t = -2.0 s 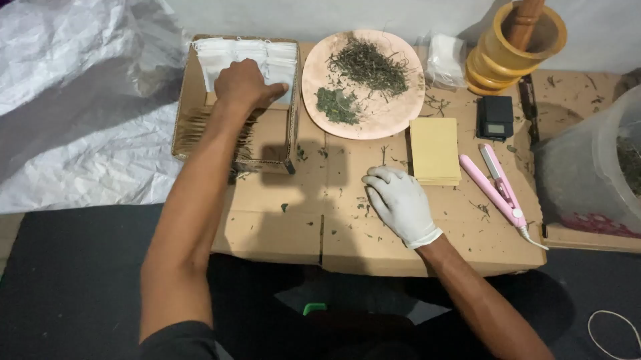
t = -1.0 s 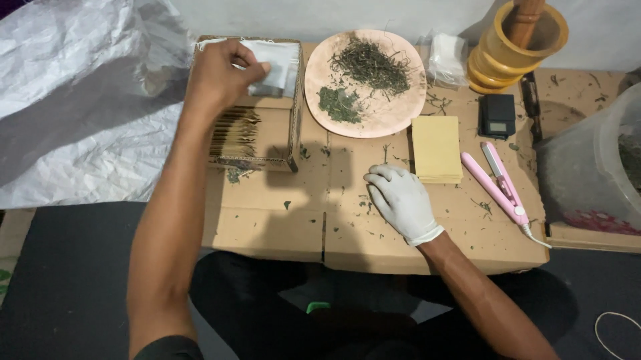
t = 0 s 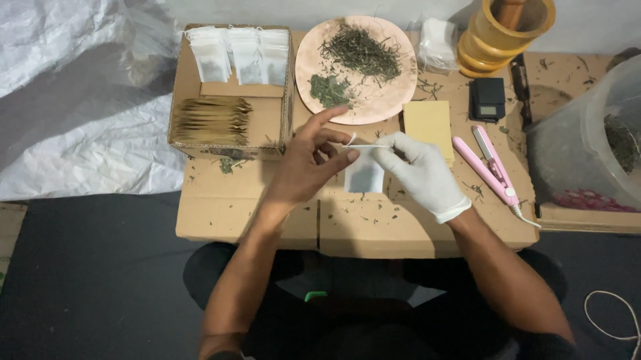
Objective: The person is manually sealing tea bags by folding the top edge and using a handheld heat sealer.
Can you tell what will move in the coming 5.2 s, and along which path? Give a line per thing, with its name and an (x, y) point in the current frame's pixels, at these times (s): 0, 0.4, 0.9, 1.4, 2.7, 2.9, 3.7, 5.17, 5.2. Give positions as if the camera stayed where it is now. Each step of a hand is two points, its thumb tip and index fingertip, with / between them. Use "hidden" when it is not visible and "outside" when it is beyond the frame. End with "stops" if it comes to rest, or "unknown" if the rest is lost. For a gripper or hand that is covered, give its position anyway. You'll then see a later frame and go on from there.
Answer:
white drawstring tea bag: (365, 171) (387, 173) (391, 172) (385, 178) (359, 160) (359, 159) (385, 177) (387, 185) (387, 185)
pink handheld heat sealer: (491, 168) (491, 168) (491, 168) (491, 168) (482, 161) (482, 160) (424, 167) (409, 171) (409, 171)
left hand: (359, 151)/(347, 113) (341, 149)/(341, 150) (377, 193)/(370, 167) (378, 181)/(374, 141) (352, 167)/(348, 123) (350, 165)/(351, 126) (371, 173)/(387, 138) (371, 177)/(389, 147) (370, 177)/(389, 146)
right hand: (381, 157)/(374, 157) (398, 161)/(398, 162) (402, 159)/(404, 164) (396, 166)/(396, 168) (466, 174)/(495, 166) (473, 172)/(495, 170) (426, 185)/(425, 153) (406, 184)/(401, 160) (406, 184)/(401, 160)

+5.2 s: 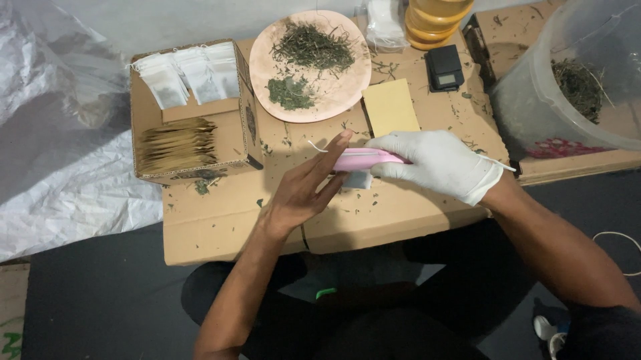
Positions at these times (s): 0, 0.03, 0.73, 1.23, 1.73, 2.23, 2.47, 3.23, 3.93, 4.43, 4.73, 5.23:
white drawstring tea bag: (356, 177) (355, 177) hidden hidden hidden hidden hidden hidden hidden hidden hidden (330, 156)
pink handheld heat sealer: (378, 158) (378, 158) (354, 160) (350, 148) (345, 137) (339, 136) (340, 135) (341, 138) (345, 145) (346, 150) (346, 151) (351, 147)
left hand: (340, 172)/(347, 139) (340, 172)/(346, 139) (334, 172)/(328, 137) (329, 157)/(328, 134) (329, 147)/(327, 126) (340, 142)/(324, 125) (341, 142)/(326, 125) (339, 142)/(327, 130) (333, 136)/(325, 137) (344, 147)/(333, 142) (341, 147)/(333, 143) (318, 125)/(333, 115)
right hand: (377, 171)/(369, 148) (377, 171)/(369, 148) (360, 169)/(352, 151) (351, 157)/(352, 137) (353, 143)/(344, 126) (351, 142)/(342, 128) (352, 141)/(341, 124) (351, 144)/(342, 127) (348, 157)/(338, 135) (345, 162)/(338, 141) (344, 164)/(338, 144) (351, 165)/(342, 138)

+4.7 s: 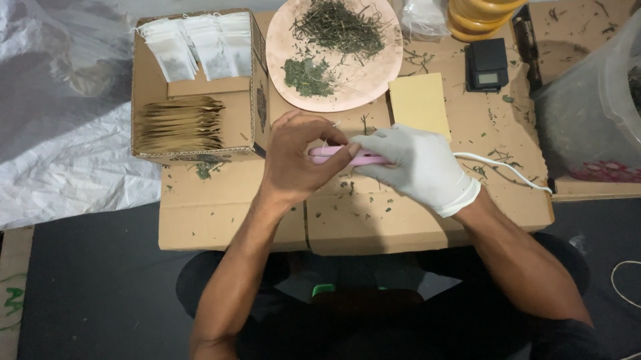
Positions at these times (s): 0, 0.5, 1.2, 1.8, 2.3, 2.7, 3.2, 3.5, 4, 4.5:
white drawstring tea bag: hidden (339, 161) (338, 142) stops
pink handheld heat sealer: (359, 156) (365, 152) (367, 130) (364, 129) stops
left hand: (353, 150)/(345, 144) (329, 126)/(348, 112) (341, 147)/(328, 122) (344, 150)/(345, 142) (347, 153)/(347, 144) stops
right hand: (355, 168)/(351, 145) (363, 170)/(356, 137) (372, 150)/(363, 127) (369, 148)/(359, 134) (370, 150)/(358, 137) (368, 151)/(355, 136) (364, 149)/(353, 136) stops

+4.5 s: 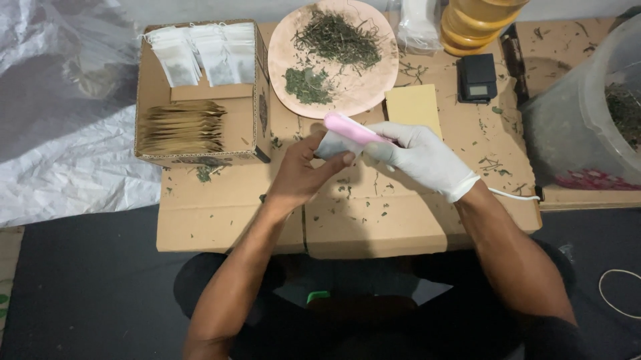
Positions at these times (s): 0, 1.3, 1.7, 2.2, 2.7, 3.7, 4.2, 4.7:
white drawstring tea bag: (339, 147) (341, 155) (342, 158) (345, 159) (345, 158) (334, 156) stops
pink handheld heat sealer: (362, 134) (363, 141) (362, 144) (361, 144) (361, 143) (355, 148) (360, 147) (360, 142)
left hand: (349, 158)/(352, 148) (343, 154)/(346, 138) (344, 156)/(345, 143) (343, 150)/(341, 140) (343, 151)/(343, 143) (351, 161)/(338, 130) (342, 160)/(345, 146) (345, 156)/(344, 146)
right hand: (364, 149)/(353, 139) (365, 158)/(358, 131) (363, 159)/(363, 133) (363, 159)/(364, 133) (362, 160)/(363, 133) (359, 155)/(359, 139) (359, 164)/(360, 136) (359, 164)/(353, 140)

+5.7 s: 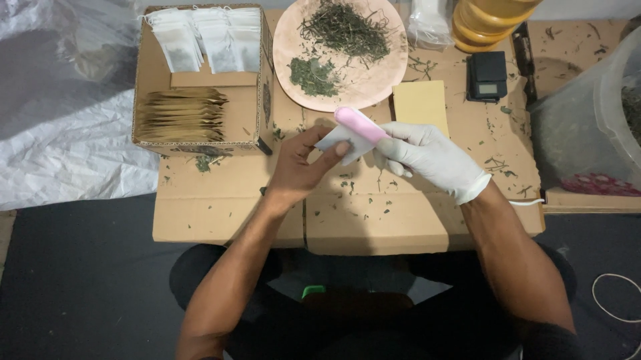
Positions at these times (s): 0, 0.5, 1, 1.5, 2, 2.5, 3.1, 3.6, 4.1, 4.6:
white drawstring tea bag: (345, 144) (346, 149) (345, 151) (349, 155) (347, 159) (341, 148) (331, 131) (327, 130) (323, 128) (317, 126)
pink handheld heat sealer: (369, 130) (369, 135) (368, 139) (371, 141) (367, 146) (378, 146) (496, 124) (486, 136) (483, 137) (491, 150)
left hand: (345, 147)/(349, 141) (345, 145)/(349, 130) (346, 147)/(349, 133) (341, 147)/(348, 145) (342, 151)/(347, 152) (339, 144)/(342, 145) (324, 132)/(329, 127) (322, 131)/(327, 127) (318, 129)/(324, 124) (319, 123)/(321, 133)
right hand: (376, 141)/(363, 138) (371, 158)/(367, 129) (370, 159)/(367, 131) (376, 158)/(370, 131) (376, 159)/(368, 133) (384, 166)/(384, 128) (486, 143)/(500, 116) (478, 154)/(498, 140) (476, 156)/(500, 125) (445, 140)/(451, 123)

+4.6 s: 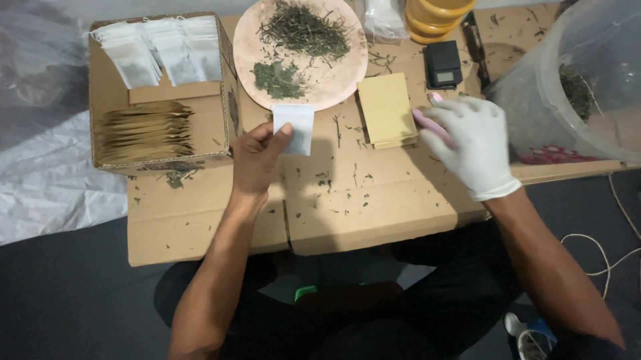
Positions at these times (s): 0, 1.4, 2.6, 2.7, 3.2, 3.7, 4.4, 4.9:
white drawstring tea bag: (292, 129) (295, 129) (333, 153) (333, 152) (332, 166) (329, 158) (394, 108) (351, 166)
tan paper envelope: (387, 108) (389, 108) (348, 140) (347, 140) (341, 149) (341, 163) (312, 141) (324, 148)
left hand: (294, 125)/(298, 136) (292, 125)/(296, 132) (322, 152)/(329, 149) (323, 153)/(329, 149) (326, 164)/(333, 154) (324, 155)/(330, 153) (287, 128)/(296, 148) (306, 146)/(302, 162)
right hand: (416, 131)/(419, 114) (406, 136)/(398, 130) (360, 137)/(357, 135) (358, 141)/(353, 136) (332, 163)/(306, 112) (333, 149)/(311, 103) (393, 98)/(387, 93) (344, 150)/(342, 150)

